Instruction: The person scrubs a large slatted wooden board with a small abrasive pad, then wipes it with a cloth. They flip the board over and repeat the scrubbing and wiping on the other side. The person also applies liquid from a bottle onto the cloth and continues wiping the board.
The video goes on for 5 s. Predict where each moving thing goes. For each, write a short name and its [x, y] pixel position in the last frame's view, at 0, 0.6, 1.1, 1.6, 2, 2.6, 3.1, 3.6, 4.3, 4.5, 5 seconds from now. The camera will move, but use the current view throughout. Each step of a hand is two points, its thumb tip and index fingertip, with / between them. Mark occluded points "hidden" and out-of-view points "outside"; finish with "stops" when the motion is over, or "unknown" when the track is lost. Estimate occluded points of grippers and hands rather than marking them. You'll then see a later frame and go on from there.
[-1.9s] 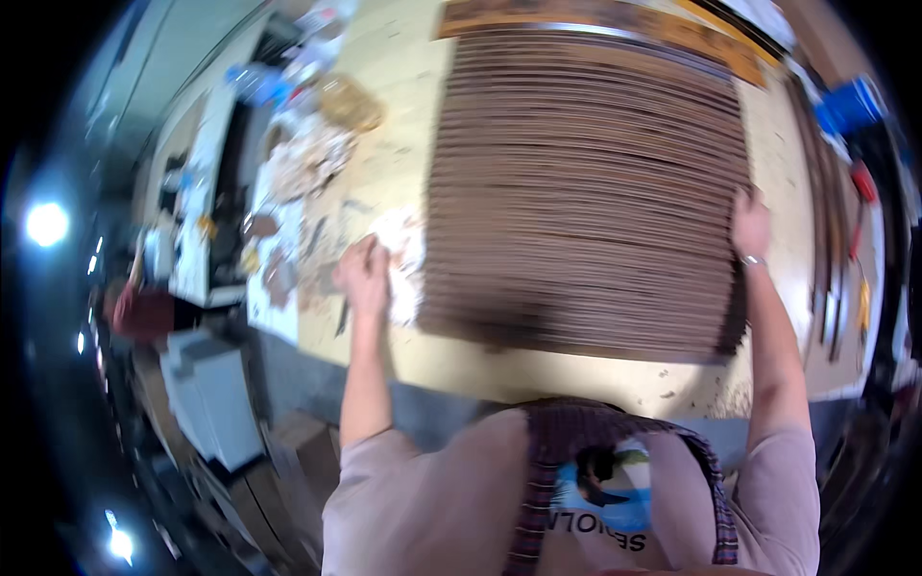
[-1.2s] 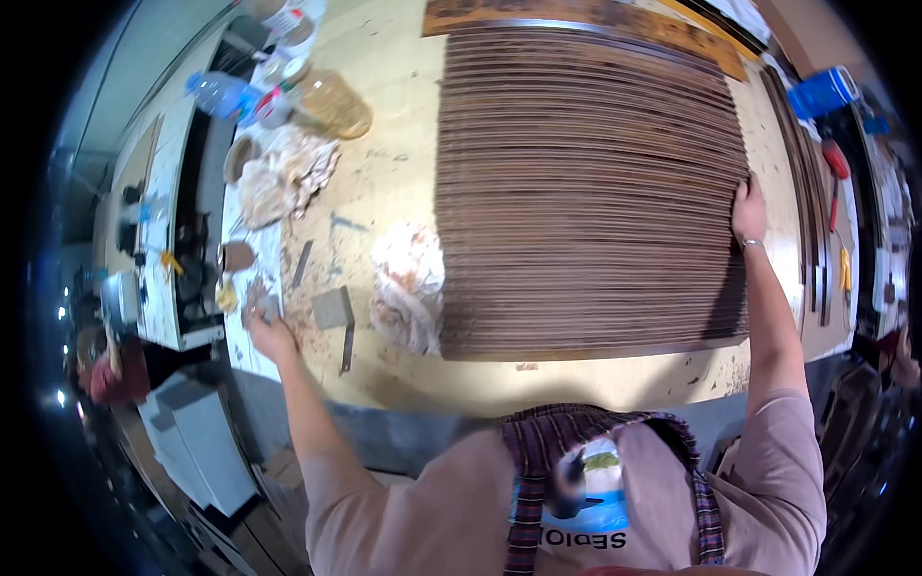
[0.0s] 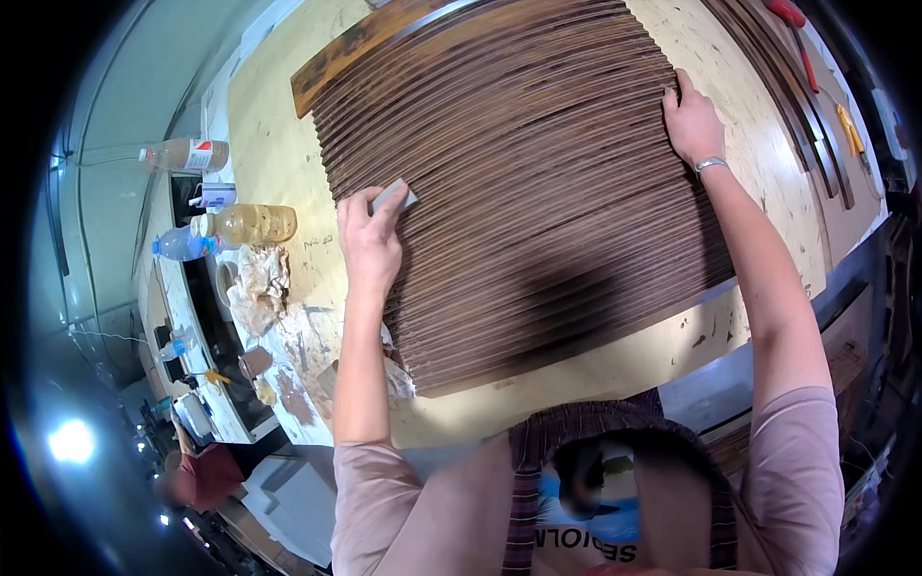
small gray abrasive pad: [395, 199] [526, 160] [326, 264] [438, 217] [635, 133] [468, 252] [519, 220] [524, 239] [442, 240] [449, 238] [370, 246]
left hand: [390, 212]/[406, 186] [497, 179]/[517, 152] [322, 276]/[326, 250] [430, 227]/[447, 204] [606, 138]/[632, 122] [447, 262]/[467, 241] [505, 230]/[512, 203] [516, 252]/[519, 227] [449, 247]/[433, 223] [448, 244]/[442, 224] [385, 248]/[365, 235]

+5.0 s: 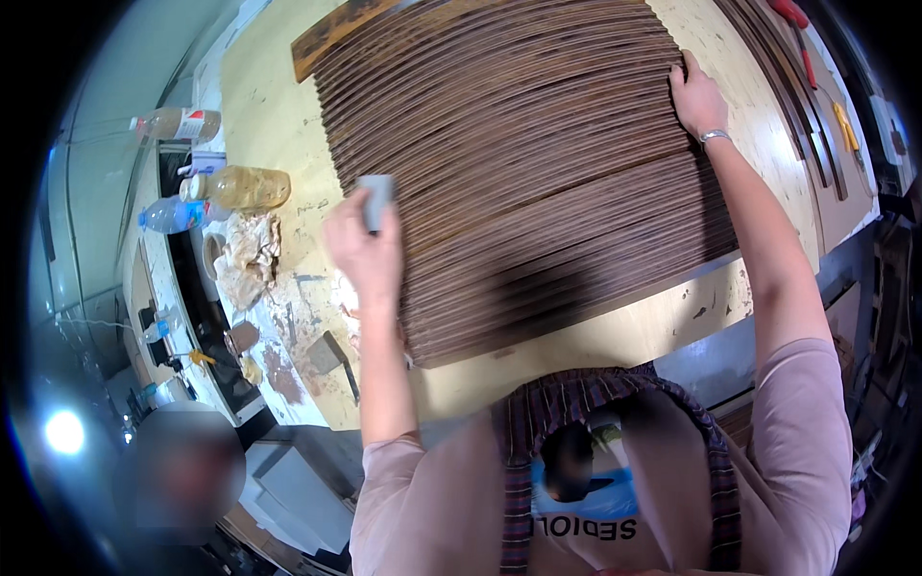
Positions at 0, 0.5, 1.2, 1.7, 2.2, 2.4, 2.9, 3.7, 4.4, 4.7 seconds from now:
small gray abrasive pad: [376, 199] [506, 212] [481, 175] [486, 174] [521, 152] [590, 205] [574, 223] [412, 295] [300, 353] [283, 371]
left hand: [388, 207]/[367, 192] [480, 226]/[471, 205] [466, 200]/[484, 177] [472, 196]/[492, 177] [508, 176]/[530, 156] [573, 219]/[601, 208] [564, 237]/[586, 226] [423, 313]/[409, 298] [308, 359]/[293, 360] [291, 371]/[282, 377]
right hand: [674, 66]/[685, 54] [634, 173]/[638, 115] unknown

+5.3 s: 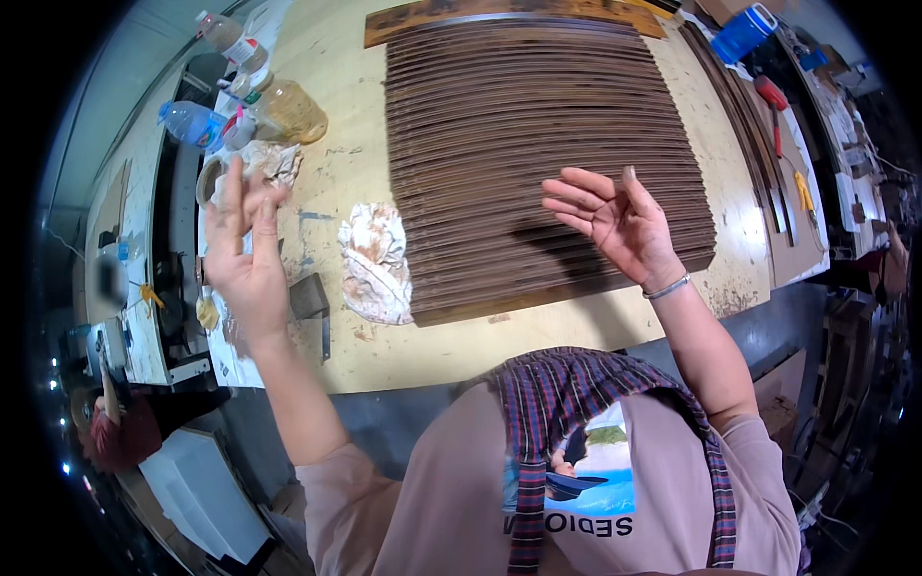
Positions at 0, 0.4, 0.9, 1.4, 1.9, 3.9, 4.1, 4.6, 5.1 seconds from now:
stained white cloth: [376, 264] [376, 264] [376, 264] [376, 264] [376, 264] [532, 275] [358, 303] [363, 329] [394, 278]
right hand: [628, 160]/[562, 173] [727, 287]/[703, 273] unknown

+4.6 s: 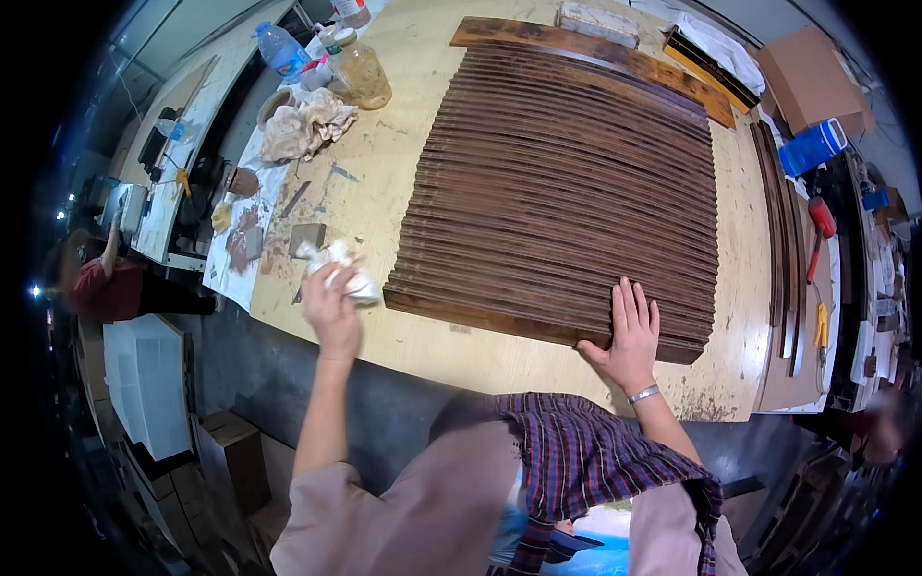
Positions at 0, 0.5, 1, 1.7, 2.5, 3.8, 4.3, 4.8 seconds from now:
stained white cloth: [340, 274] [392, 230] [568, 221] [608, 224] [590, 116] [603, 64] [503, 24] [557, 43]
left hand: [356, 292]/[361, 273] [396, 248]/[398, 229] [491, 319]/[490, 241] [488, 325]/[482, 247] [547, 134]/[545, 120] [610, 87]/[619, 76] [518, 40]/[510, 32] [594, 92]/[599, 85]
right hand: [583, 343]/[620, 285] [584, 335]/[622, 276] [565, 286]/[558, 257] [609, 258]/[612, 254] [703, 175]/[710, 169] [696, 111]/[697, 114] stops

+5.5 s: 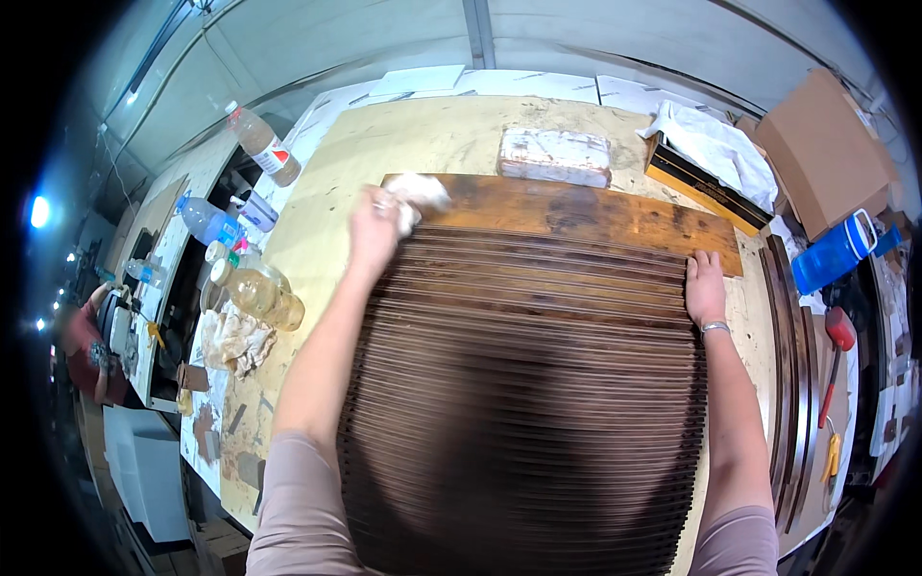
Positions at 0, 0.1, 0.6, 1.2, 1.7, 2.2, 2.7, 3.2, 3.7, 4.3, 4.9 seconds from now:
stained white cloth: [411, 199] [391, 165] [466, 262] [522, 238] [577, 322] [463, 286] [333, 279] [319, 303] [393, 305] [366, 290] [350, 292]
left hand: [398, 210]/[392, 198] [382, 175]/[383, 154] [442, 273]/[443, 255] [482, 240]/[484, 231] [564, 349]/[582, 335] [442, 319]/[441, 302] [358, 309]/[359, 294] [327, 316]/[332, 303] [381, 331]/[392, 314] [415, 312]/[384, 286] [414, 310]/[400, 289]
right hand: [692, 259]/[693, 258] [694, 259]/[694, 259] [694, 258]/[696, 257] [692, 258]/[693, 257] [694, 257]/[694, 255] [690, 261]/[698, 252] [650, 328]/[668, 281] [645, 324]/[666, 278] [622, 383]/[650, 330] stops

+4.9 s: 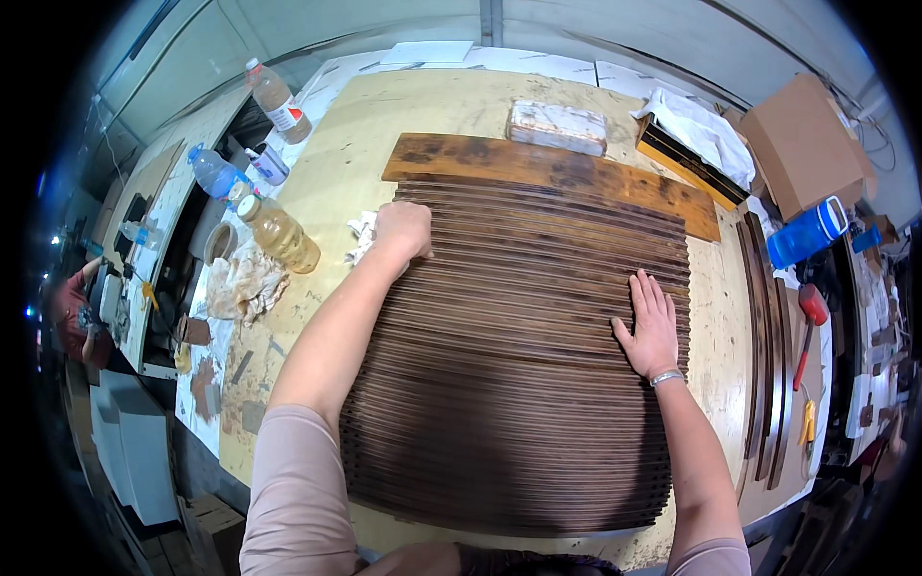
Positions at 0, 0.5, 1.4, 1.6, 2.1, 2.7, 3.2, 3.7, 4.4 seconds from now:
stained white cloth: [366, 236] [425, 247] [339, 283] [458, 297] [312, 320] [402, 306] [404, 313] stops
left hand: [426, 255]/[413, 235] [435, 248]/[435, 232] [350, 298]/[357, 287] [453, 330]/[452, 314] [330, 337]/[327, 325] [459, 342]/[426, 307] [447, 346]/[431, 301] stops

